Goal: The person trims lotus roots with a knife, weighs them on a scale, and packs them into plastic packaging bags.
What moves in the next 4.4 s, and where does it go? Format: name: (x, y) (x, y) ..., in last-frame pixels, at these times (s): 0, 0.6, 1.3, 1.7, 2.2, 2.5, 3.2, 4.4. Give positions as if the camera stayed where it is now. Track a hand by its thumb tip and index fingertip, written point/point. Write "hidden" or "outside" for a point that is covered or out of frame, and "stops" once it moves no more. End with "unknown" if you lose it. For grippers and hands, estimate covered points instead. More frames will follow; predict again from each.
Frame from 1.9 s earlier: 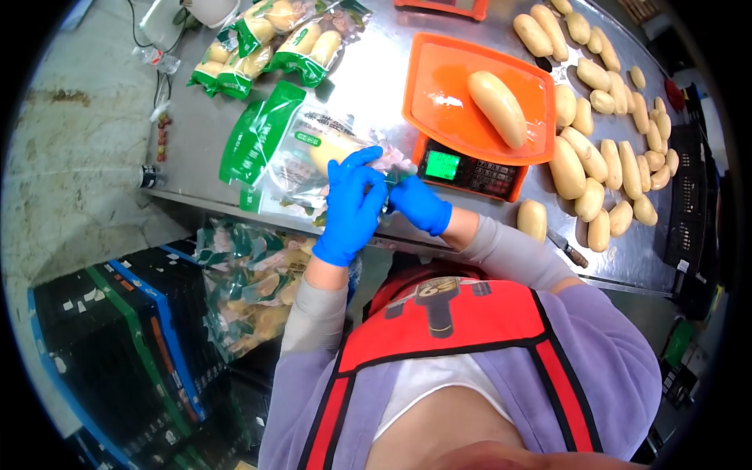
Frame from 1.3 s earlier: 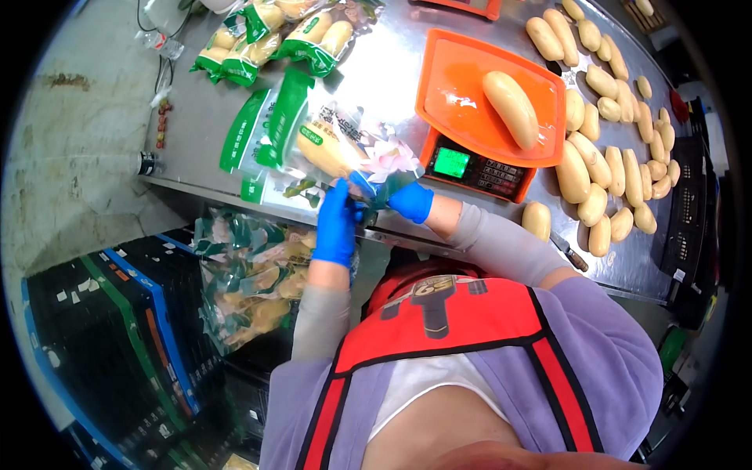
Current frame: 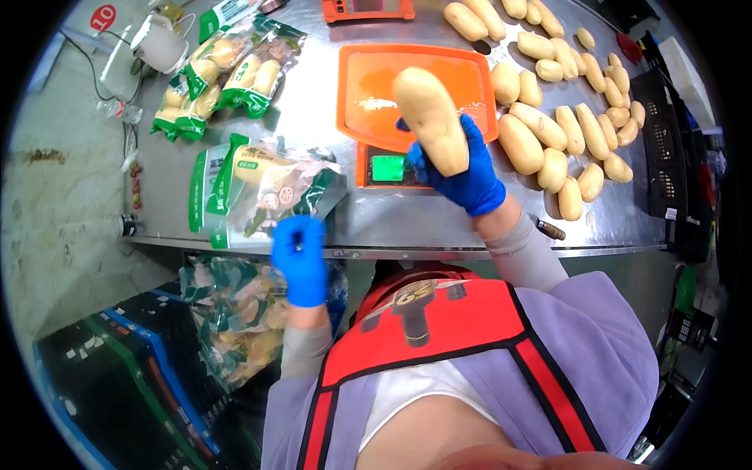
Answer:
green and clear plastic bag: (276, 188) (276, 188) (276, 188) (276, 188) (273, 196) (263, 199) (174, 295) (249, 334)
slender lotus root: (261, 167) (261, 167) (261, 167) (261, 167) (261, 176) (255, 183) hidden hidden
long lotus root: (431, 120) (364, 196) (379, 222) (386, 209) (268, 206) (259, 210) hidden (273, 344)
left hand: (314, 226)/(305, 218) (340, 195)/(367, 177) (356, 198)/(387, 199) (309, 240)/(328, 255) (324, 234)/(332, 234) (325, 242)/(333, 244) (187, 301)/(182, 283) (252, 353)/(243, 353)
right hand: (444, 137)/(416, 126) (416, 199)/(402, 177) (393, 172)/(390, 197) (415, 207)/(404, 195) (308, 220)/(299, 204) (308, 223)/(291, 212) (194, 350)/(182, 336) (352, 275)/(346, 266)

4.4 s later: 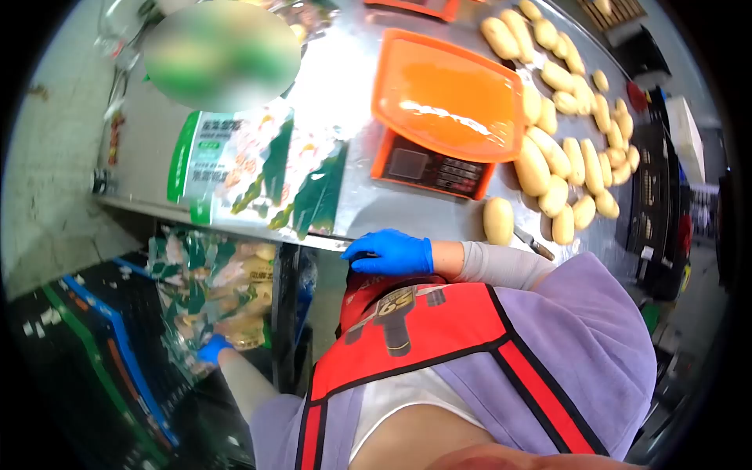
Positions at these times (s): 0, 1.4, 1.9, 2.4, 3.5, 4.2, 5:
green and clear plastic bag: (217, 320) (257, 371) stops
long lotus root: (241, 333) hidden hidden hidden hidden hidden (271, 358)
large thick lotus root: (531, 166) (542, 149) (470, 99) (475, 91) (475, 91) (475, 91) (460, 87)
short oval lotus root: (565, 102) (565, 102) (565, 102) (565, 104) (571, 136) (485, 134) (486, 123)
left hand: (219, 340)/(209, 339) (309, 179)/(298, 166) (309, 179)/(298, 166) (303, 182)/(294, 168) (306, 180)/(296, 166) (309, 177)/(298, 165) (322, 225)/(311, 213)
right hand: (357, 271)/(348, 260) (569, 159)/(547, 141) (487, 119)/(477, 75) (565, 103)/(569, 109) (559, 138)/(565, 106) (490, 153)/(490, 123) (460, 109)/(447, 60)

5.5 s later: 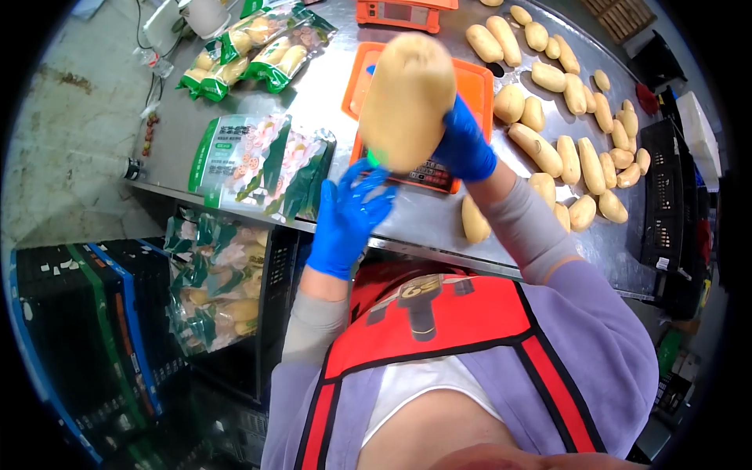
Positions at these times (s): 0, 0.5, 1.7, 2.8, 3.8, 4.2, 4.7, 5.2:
large thick lotus root: (407, 103) (376, 181) (445, 193) (469, 193) (491, 201) (490, 196) (481, 192) (488, 189)
knife with dark handle: hidden hidden (514, 236) (480, 203) (601, 213) (519, 229) (499, 214) (573, 176)
left hand: (328, 180)/(362, 164) (359, 192)/(328, 158) (452, 198)/(447, 170) (484, 216)/(478, 168) (502, 216)/(510, 184) (498, 216)/(510, 184) (485, 214)/(501, 179) (494, 227)/(502, 161)
right hand: (435, 115)/(398, 65) (412, 155)/(383, 151) (527, 235)/(531, 224) (510, 223)/(519, 212) (598, 212)/(601, 215) (535, 240)/(547, 231) (527, 221)/(536, 214) (574, 198)/(579, 202)

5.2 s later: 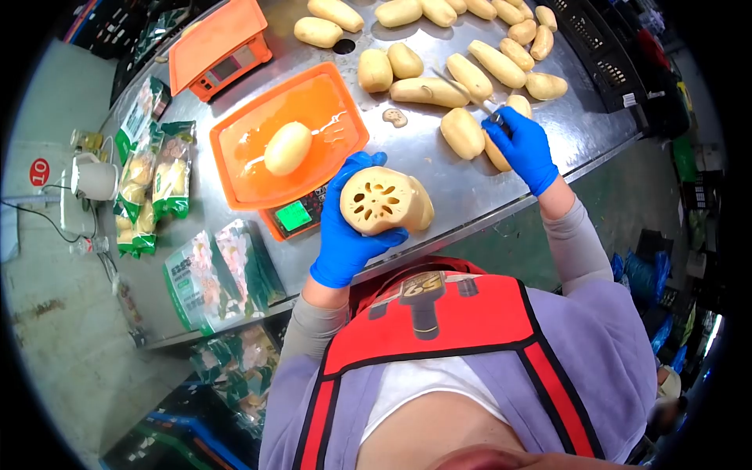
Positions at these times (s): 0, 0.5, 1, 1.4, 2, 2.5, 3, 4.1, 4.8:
large thick lotus root: (381, 201) (370, 188) (375, 195) (384, 209) (364, 209) (369, 208) (365, 208) (352, 199) (353, 210)
knife with dark handle: (475, 100) (471, 188) (467, 194) (506, 106) (457, 190) (456, 206) (489, 169) (438, 192) (469, 188)
left hand: (409, 233)/(373, 166) (393, 207)/(347, 158) (389, 207)/(358, 166) (404, 225)/(384, 187) (385, 233)/(361, 184) (376, 229)/(342, 180) (386, 229)/(363, 186) (368, 220)/(329, 176) (363, 228)/(339, 181)
right hand: (488, 126)/(497, 123) (505, 205)/(503, 189) (495, 205)/(497, 188) (523, 153)/(521, 132) (479, 209)/(477, 191) (481, 220)/(479, 204) (489, 182)/(491, 166) (466, 208)/(463, 185) (465, 195)/(472, 183)

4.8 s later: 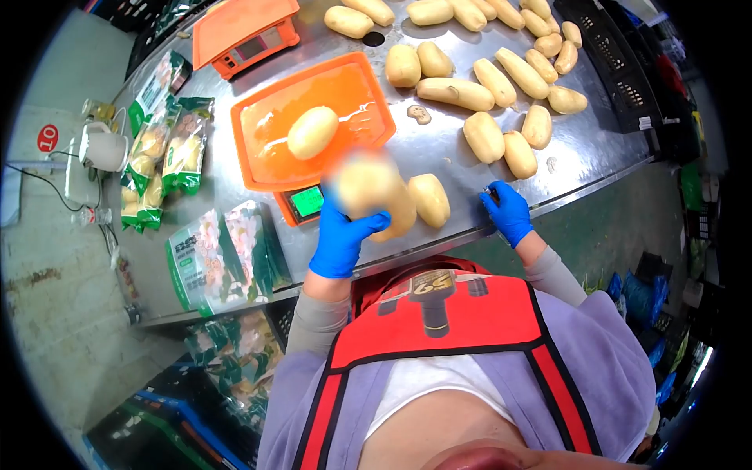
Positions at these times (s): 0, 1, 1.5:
large thick lotus root: (376, 200) (285, 259) (270, 247)
knife with dark handle: (485, 192) (444, 190) (444, 190)
left hand: (386, 218)/(363, 170) (249, 263)/(269, 237) (274, 274)/(285, 261)
right hand: (481, 198)/(489, 187) (296, 240)/(285, 242) (279, 265)/(266, 229)

